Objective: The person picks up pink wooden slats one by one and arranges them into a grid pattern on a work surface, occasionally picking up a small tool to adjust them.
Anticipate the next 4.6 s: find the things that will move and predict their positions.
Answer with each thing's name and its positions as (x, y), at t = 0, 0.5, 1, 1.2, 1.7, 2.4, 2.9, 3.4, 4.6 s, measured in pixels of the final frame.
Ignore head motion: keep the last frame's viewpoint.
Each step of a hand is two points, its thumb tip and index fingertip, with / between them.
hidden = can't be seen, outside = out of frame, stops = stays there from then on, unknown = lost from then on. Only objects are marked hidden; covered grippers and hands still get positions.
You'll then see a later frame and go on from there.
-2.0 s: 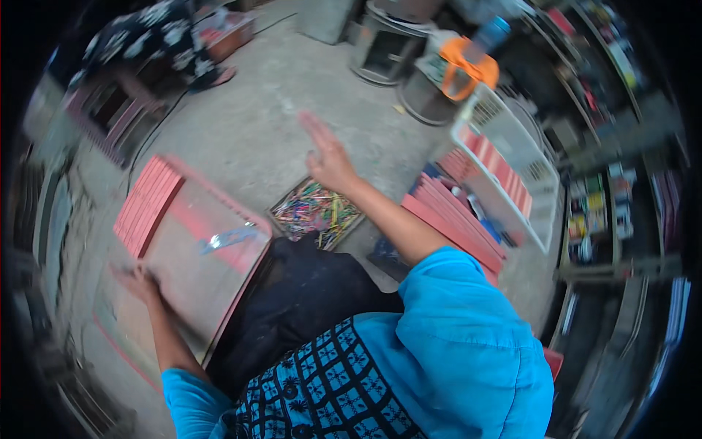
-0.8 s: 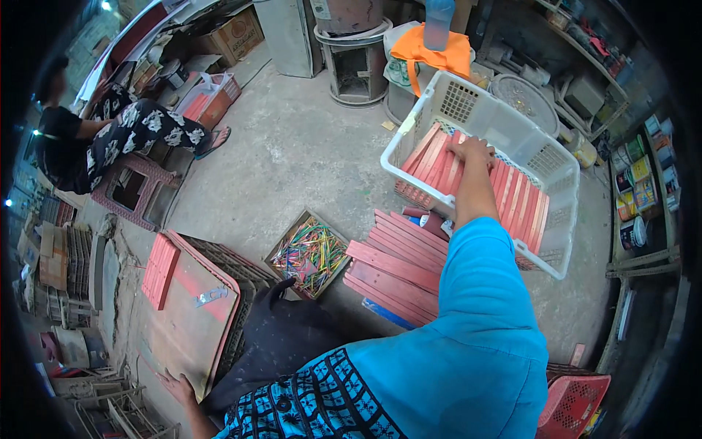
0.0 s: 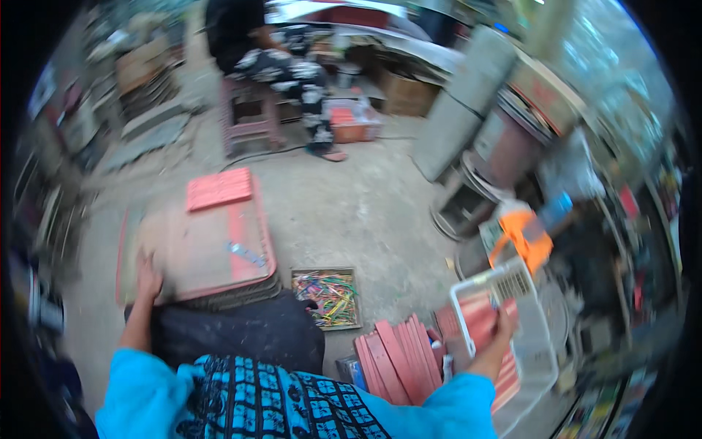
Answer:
bundle of pink wooden slats: (490, 322) (547, 318) (242, 281) (162, 275) (146, 288) (118, 289) (118, 287) (126, 284) (190, 254)
pink wooden slat: hidden hidden (327, 285) (226, 269) (175, 271) (168, 264) (168, 237) (213, 217) (183, 217)
left hand: (155, 273)/(149, 252) (172, 266)/(171, 247) (219, 258)/(282, 277) (147, 255)/(195, 245) (118, 282)/(148, 260) (102, 296)/(119, 274) (106, 287)/(127, 262) (111, 286)/(134, 261) (175, 272)/(171, 255)
right hand: (497, 309)/(513, 316) (574, 304)/(589, 303) (361, 231)/(305, 164) (242, 223)/(192, 196) (176, 237)/(161, 234) (158, 247)/(161, 249) (157, 218)/(158, 225) (204, 217)/(198, 212) (223, 276)/(204, 233)

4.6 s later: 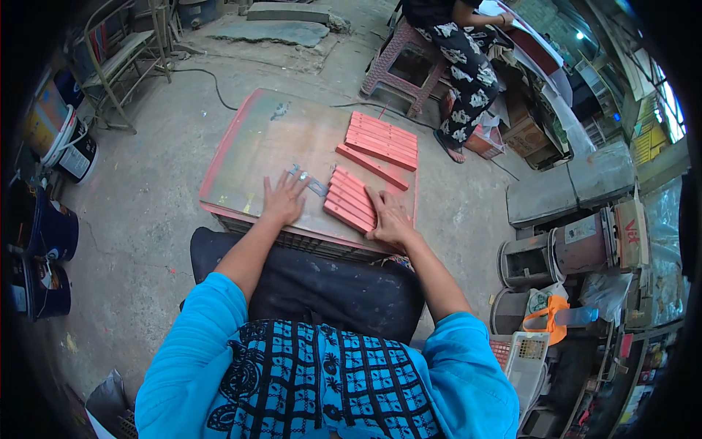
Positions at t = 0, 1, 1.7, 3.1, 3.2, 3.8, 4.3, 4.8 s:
bundle of pink wooden slats: (356, 202) (359, 184) (374, 178) stops
left hand: (303, 199)/(307, 178) (291, 173)/(287, 155) (347, 179)/(333, 143) (339, 170)/(334, 137) (339, 153)/(327, 132) (342, 142)/(333, 132) (334, 134)/(328, 126) (347, 121)/(350, 111)
right hand: (369, 235)/(371, 186) (379, 210)/(389, 175) (395, 204)/(419, 182) (393, 194)/(415, 182) (409, 180)/(419, 174) (419, 169)/(413, 167) (431, 167)/(420, 163) (432, 141)/(418, 140)

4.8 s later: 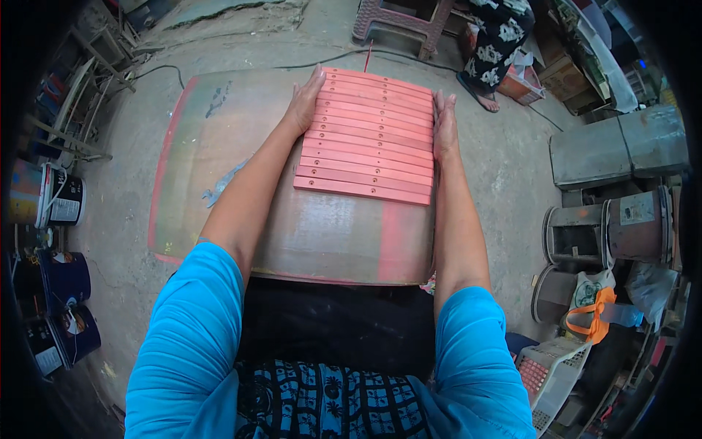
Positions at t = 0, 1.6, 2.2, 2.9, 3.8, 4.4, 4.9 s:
pink wooden slat: (373, 116) (372, 117) (372, 117) (371, 111) (372, 112) (372, 140) (360, 201)
left hand: (318, 83)/(323, 67) (308, 181)/(296, 147) (292, 158)/(284, 130) (303, 93)/(315, 108) (301, 95)/(318, 106) (265, 115)/(288, 118) (277, 184)/(295, 180)
right hand: (455, 94)/(435, 92) (423, 198)/(435, 177) (438, 183)/(441, 169) (440, 120)/(429, 132) (447, 120)/(437, 127) (457, 160)/(460, 151) (421, 223)/(429, 215)

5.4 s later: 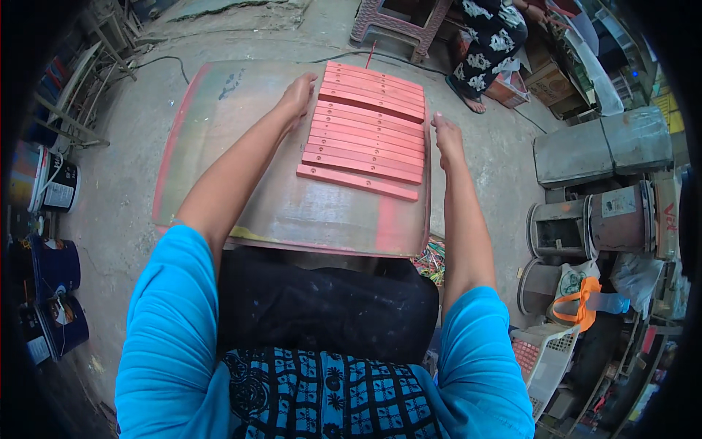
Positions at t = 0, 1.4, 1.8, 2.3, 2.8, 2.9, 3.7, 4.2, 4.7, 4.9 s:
three pink wooden slats: hidden hidden hidden hidden (365, 143) (365, 143) (366, 141) (371, 133) (356, 195) (354, 198)
left hand: (312, 74)/(319, 86) (317, 100)/(321, 97) (313, 99)/(316, 98) (307, 91)/(313, 103) (306, 97)/(313, 115) (305, 99)/(311, 119) (307, 106)/(313, 123) (308, 100)/(315, 113) (292, 181)/(293, 182) (284, 186)/(286, 189)
right hand: (437, 114)/(431, 120) (424, 123)/(427, 113) (428, 125)/(428, 120) (427, 130)/(430, 127) (428, 141)/(425, 144) (428, 143)/(424, 148) (428, 148)/(422, 150) (435, 150)/(433, 146) (419, 200)/(419, 205) (417, 203)/(418, 204)

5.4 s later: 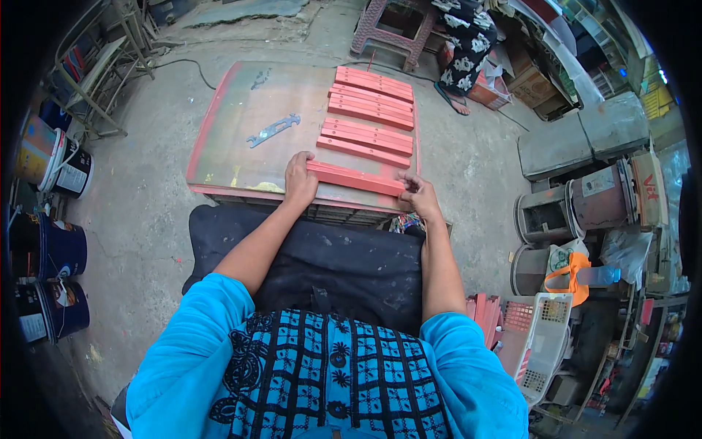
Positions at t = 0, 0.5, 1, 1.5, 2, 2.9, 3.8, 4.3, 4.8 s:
pink wooden slat: (363, 151) (363, 151) (370, 125) (369, 126) (369, 126) (369, 123) hidden hidden hidden
three pink wooden slats: (355, 179) (362, 158) (368, 138) (367, 141) (366, 143) (364, 140) hidden hidden hidden
left hand: (307, 171)/(310, 158) (320, 161)/(311, 136) (328, 141)/(320, 115) (327, 103)/(318, 87) (324, 85)/(323, 85) (321, 139)/(324, 106) (317, 150)/(309, 118) (304, 165)/(299, 127) (294, 172)/(292, 137)
right hand: (400, 193)/(400, 176) (404, 178)/(413, 158) (407, 158)/(415, 137) (422, 119)/(421, 117) (427, 100)/(410, 96) (404, 157)/(413, 129) (535, 354)/(540, 359) (525, 355)/(521, 360) (519, 337)/(526, 352)

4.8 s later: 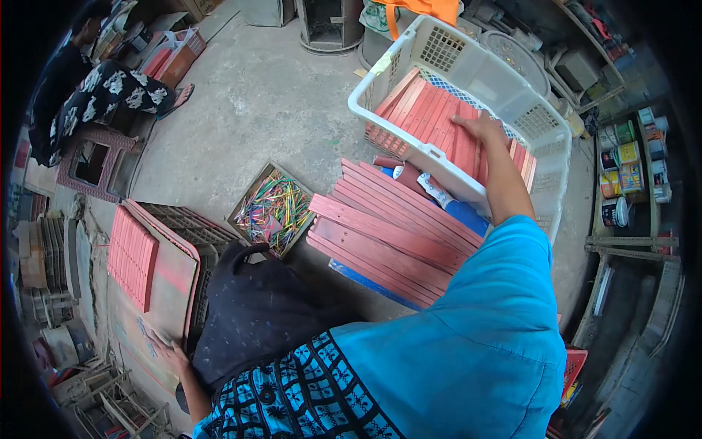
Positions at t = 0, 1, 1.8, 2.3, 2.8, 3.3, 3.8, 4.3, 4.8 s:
bundle of pink wooden slats: (468, 140) (522, 95) (144, 416) (166, 390) (172, 384) (167, 340) (162, 308) (157, 300) (157, 300)
left hand: (172, 338)/(150, 330) (164, 333)/(145, 323) (135, 388)/(124, 341) (165, 391)/(158, 356) (171, 378)/(166, 346) (170, 331)/(175, 304) (189, 318)/(200, 303) (178, 330)/(176, 322) (180, 338)/(177, 329)
right hand: (457, 119)/(489, 112) (536, 57)/(553, 30) (117, 353)/(107, 349) (145, 342)/(142, 317) (197, 378)/(163, 336) (193, 328)/(160, 303) (195, 287)/(161, 285) (190, 248)/(193, 234) (191, 252)/(193, 244)

